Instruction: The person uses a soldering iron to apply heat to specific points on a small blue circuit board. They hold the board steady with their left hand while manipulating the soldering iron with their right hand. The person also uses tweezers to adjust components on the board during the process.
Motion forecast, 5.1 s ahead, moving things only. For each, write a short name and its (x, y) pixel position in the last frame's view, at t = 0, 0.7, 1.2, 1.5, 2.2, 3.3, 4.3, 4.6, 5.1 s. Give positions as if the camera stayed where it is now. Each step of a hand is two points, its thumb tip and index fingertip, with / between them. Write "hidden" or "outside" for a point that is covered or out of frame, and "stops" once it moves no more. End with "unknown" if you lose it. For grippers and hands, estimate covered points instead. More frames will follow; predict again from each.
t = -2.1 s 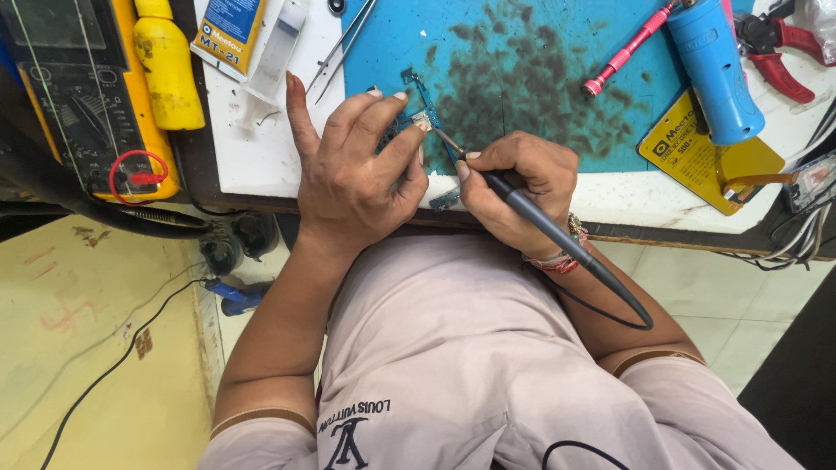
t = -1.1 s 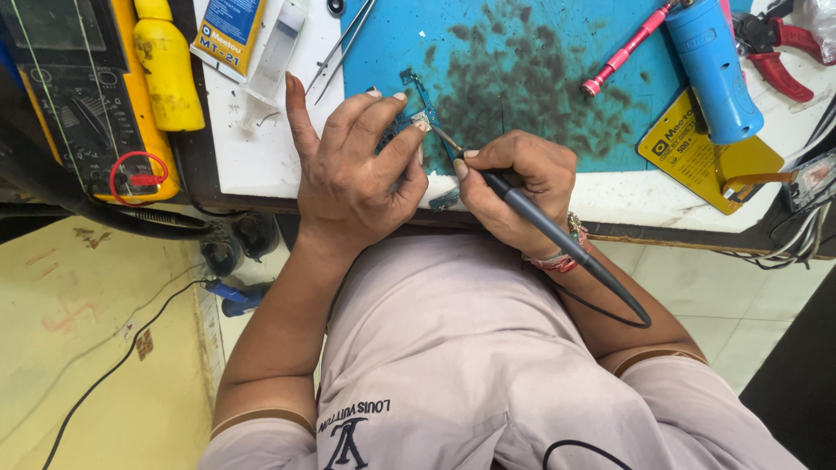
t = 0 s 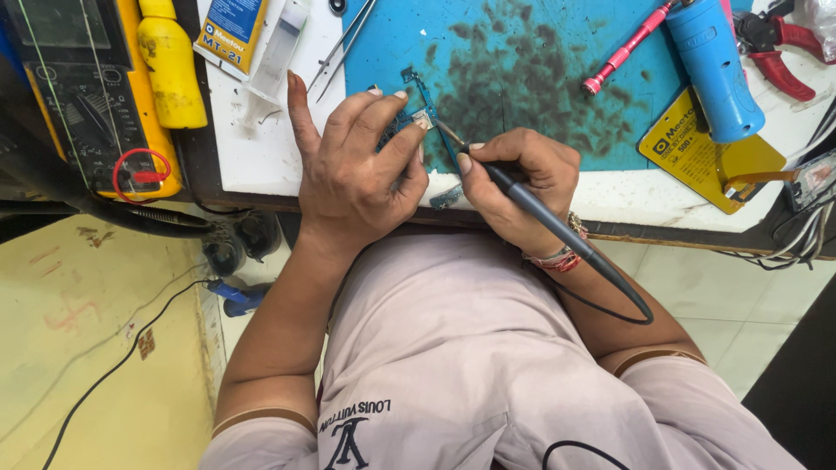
dark gray soldering iron: (530, 204) (524, 206) (547, 193) (550, 193) (564, 204) (567, 198) (568, 197) (564, 193) (553, 192)
left hand: (411, 149)/(419, 128) (412, 148)/(418, 128) (411, 149)/(421, 124) (415, 153)/(422, 128) (411, 148)/(421, 122) outside outside outside (445, 183)/(432, 158)
right hand: (466, 155)/(478, 153) (465, 156)/(477, 156) (485, 144)/(500, 135) (497, 136)/(512, 132) (505, 160)/(508, 154) (512, 142)/(522, 136) (510, 143)/(520, 137) (508, 141)/(520, 137) (503, 141)/(520, 131)

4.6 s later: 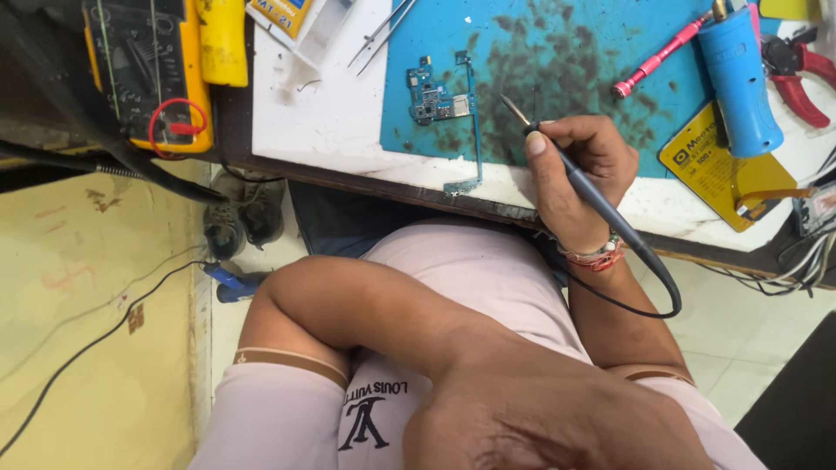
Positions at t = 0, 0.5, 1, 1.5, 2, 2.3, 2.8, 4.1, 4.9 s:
dark gray soldering iron: (587, 191) (576, 188) (594, 177) (587, 184) (574, 183) stops
left hand: outside (480, 164)/(471, 136) (445, 134)/(451, 113) (451, 133)/(451, 118) (451, 133)/(453, 120) (451, 133)/(454, 119) (452, 131)/(449, 124) stops
right hand: (538, 134)/(550, 132) (534, 133)/(552, 125) (547, 136)/(557, 115) (543, 132)/(545, 129) (531, 133)/(533, 135) (528, 134)/(530, 137) stops

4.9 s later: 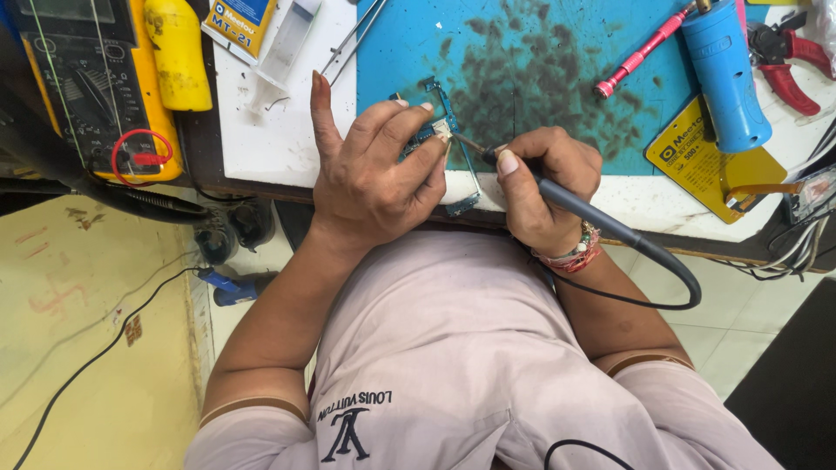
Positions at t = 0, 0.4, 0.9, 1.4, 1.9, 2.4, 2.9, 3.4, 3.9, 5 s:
dark gray soldering iron: (560, 196) (562, 196) (562, 195) (562, 195) (561, 195) (562, 196) (567, 196) (535, 147) (527, 116) (527, 116)
metal tweezers: (357, 34) (357, 34) (357, 34) (357, 34) (357, 34) (357, 34) (357, 34) (357, 34) (357, 34) (650, 159)
translucent plastic syringe: (287, 43) (287, 43) (287, 43) (287, 43) (287, 43) (287, 43) (287, 43) (287, 43) (287, 43) (307, 31)
left hand: (438, 155)/(434, 147) (436, 157)/(437, 145) (437, 154)/(436, 145) (437, 156)/(437, 147) (438, 154)/(439, 146) (437, 155)/(438, 146) (437, 153)/(439, 147) (436, 157)/(439, 148) (391, 114)/(375, 82) (316, 76)/(284, 41)
right hand: (508, 149)/(512, 158) (508, 150)/(512, 157) (509, 149)/(513, 158) (508, 149)/(512, 156) (508, 151)/(512, 158) (507, 149)/(511, 156) (513, 146)/(517, 149) (516, 126)/(520, 84) (620, 96)/(634, 89) (606, 152)/(624, 125)

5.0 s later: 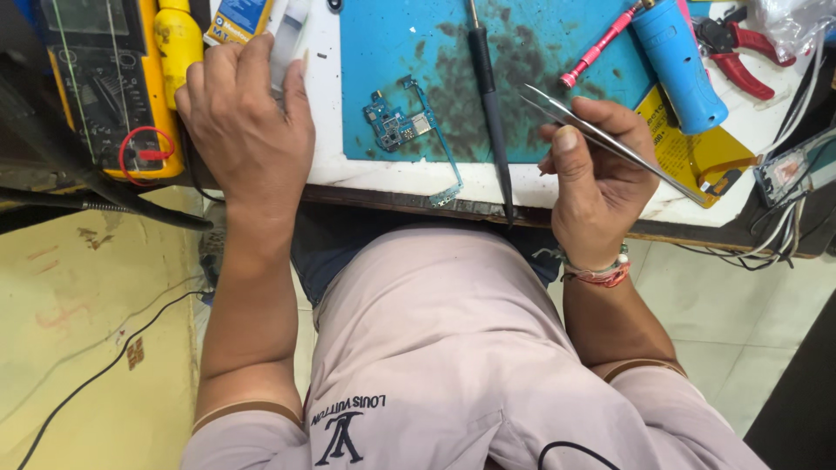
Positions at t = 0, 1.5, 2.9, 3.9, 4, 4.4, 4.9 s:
metal tweezers: (614, 145) (570, 70) (535, 148) (518, 147) (517, 145) (512, 151) (488, 197)
translucent plastic syringe: (289, 35) (410, 27) (270, 62) stops
left hand: (296, 75)/(266, 43) (416, 36)/outside (414, 162)/(403, 124) (406, 161)/(395, 125) stops
right hand: (565, 133)/(580, 108) (501, 53)/(515, 13) (473, 135)/(477, 123) (454, 131)/(460, 128) (455, 129)/(461, 125) (452, 133)/(460, 128) (447, 168)/(448, 155)

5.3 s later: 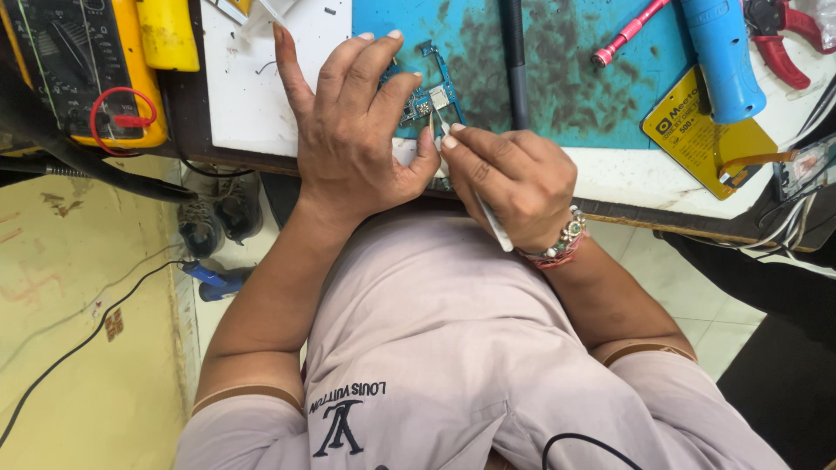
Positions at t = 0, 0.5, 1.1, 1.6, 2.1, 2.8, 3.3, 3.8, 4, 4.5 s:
dark gray soldering iron: (516, 65) (516, 65) (516, 65) (516, 65) (516, 65) (516, 65) (516, 65) (516, 65) (516, 65) (530, 43)
metal tweezers: (473, 187) (467, 187) (465, 186) (462, 185) (502, 160) (494, 160) (514, 162) (617, 53) (628, 48) (658, 34)
right hand: (453, 154)/(446, 140) (452, 153)/(443, 134) (457, 154)/(442, 132) (458, 159)/(436, 130) (476, 139)/(477, 116) (471, 143)/(468, 118) (484, 142)/(489, 121) (589, 94)/(632, 23) (589, 98)/(620, 46) (529, 93)/(518, 65)

